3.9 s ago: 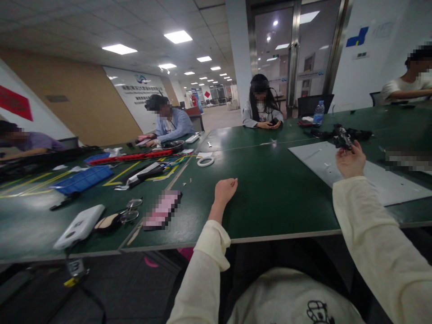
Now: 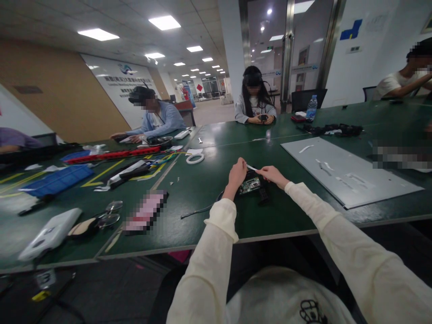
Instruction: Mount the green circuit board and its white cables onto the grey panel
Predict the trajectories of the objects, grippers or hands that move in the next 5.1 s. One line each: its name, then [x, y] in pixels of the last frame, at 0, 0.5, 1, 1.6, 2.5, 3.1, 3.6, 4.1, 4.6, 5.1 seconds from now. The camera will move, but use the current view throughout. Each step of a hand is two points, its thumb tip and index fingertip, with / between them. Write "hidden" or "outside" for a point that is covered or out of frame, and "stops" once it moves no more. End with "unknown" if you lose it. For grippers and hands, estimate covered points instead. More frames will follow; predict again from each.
white tape strip: [323, 167] [323, 167] [323, 167] [323, 167] [293, 155] [229, 176] [236, 178] [237, 179] [237, 178] [232, 177]
white tape strip: [306, 148] [306, 148] [306, 148] [306, 148] [306, 148] [306, 148] [306, 148] [298, 148] [251, 144] [226, 184]
left hand: [246, 164]/[247, 164] [249, 168]/[248, 165] [248, 167]/[248, 162] [248, 171]/[247, 163] [246, 169]/[246, 168] [248, 176]/[248, 172] stops
right hand: [255, 171]/[260, 177] [256, 170]/[261, 177] [256, 172]/[260, 176] [268, 169]/[270, 174] [292, 151]/[288, 150] [236, 179]/[233, 181] [259, 169]/[254, 174] [289, 140]/[287, 147] [256, 146]/[251, 144] [233, 188]/[226, 187]

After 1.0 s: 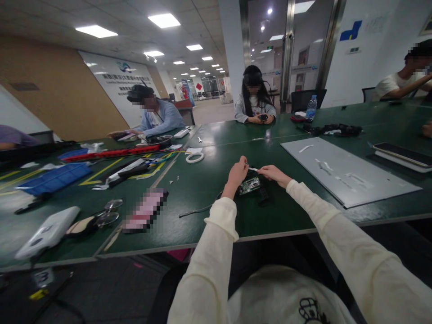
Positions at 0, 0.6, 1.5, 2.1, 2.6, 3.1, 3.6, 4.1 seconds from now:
white tape strip: [323, 167] [323, 167] [293, 155] [229, 175] [236, 177] [237, 178] [237, 177] [232, 176]
white tape strip: [306, 148] [306, 148] [306, 148] [306, 148] [306, 148] [298, 148] [252, 144] [227, 183]
left hand: [247, 166]/[248, 161] [248, 170]/[247, 162] [245, 168]/[246, 167] [248, 175]/[247, 171] stops
right hand: [256, 171]/[259, 175] [267, 168]/[270, 173] [291, 150]/[288, 149] [236, 178]/[233, 180] [259, 168]/[254, 173] [288, 140]/[287, 146] [256, 145]/[251, 143] [233, 186]/[225, 186]

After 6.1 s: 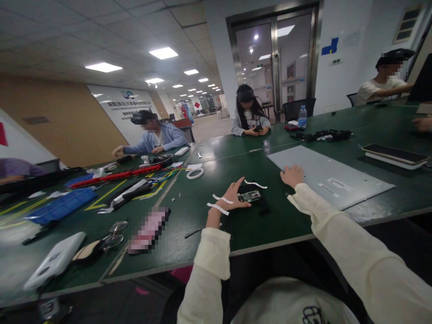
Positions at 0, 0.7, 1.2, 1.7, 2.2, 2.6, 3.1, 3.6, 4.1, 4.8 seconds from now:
green circuit board with black frame and cables: [250, 195] [240, 180] [239, 181] [243, 183] [249, 190] stops
grey panel: [323, 176] [276, 190] [267, 189] [261, 187] [254, 199] stops
white tape strip: [223, 199] [217, 198] [218, 198] [221, 197] [223, 197] [226, 198] [226, 198] [227, 197] [227, 197] [245, 189]
white tape strip: [218, 208] [216, 209] [216, 209] [218, 207] [220, 207] [222, 207] [222, 207] [222, 206] [222, 206] [243, 199]
left hand: [250, 206]/[244, 177] [245, 190]/[229, 165] [245, 190]/[228, 166] [246, 193]/[233, 169] [251, 200]/[244, 175] [252, 200]/[243, 177] [252, 200]/[244, 178] [252, 200]/[244, 178] [253, 195]/[245, 177] [254, 182]/[256, 182]
right hand: [283, 172]/[288, 169] [250, 203]/[247, 197] [283, 177]/[289, 173] [278, 177]/[281, 171] [269, 182]/[268, 174] [268, 183]/[267, 175] [268, 183]/[267, 174] [268, 182]/[267, 175] [268, 182]/[268, 175] [269, 183]/[262, 181]

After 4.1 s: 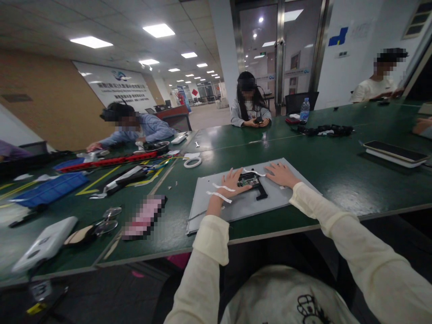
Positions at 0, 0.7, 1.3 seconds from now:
white tape strip: [223, 187] [243, 180] [242, 181]
white tape strip: [219, 195] [241, 190] [241, 190]
left hand: [250, 186]/[243, 168] [252, 173]/[253, 173] [252, 173]/[252, 176]

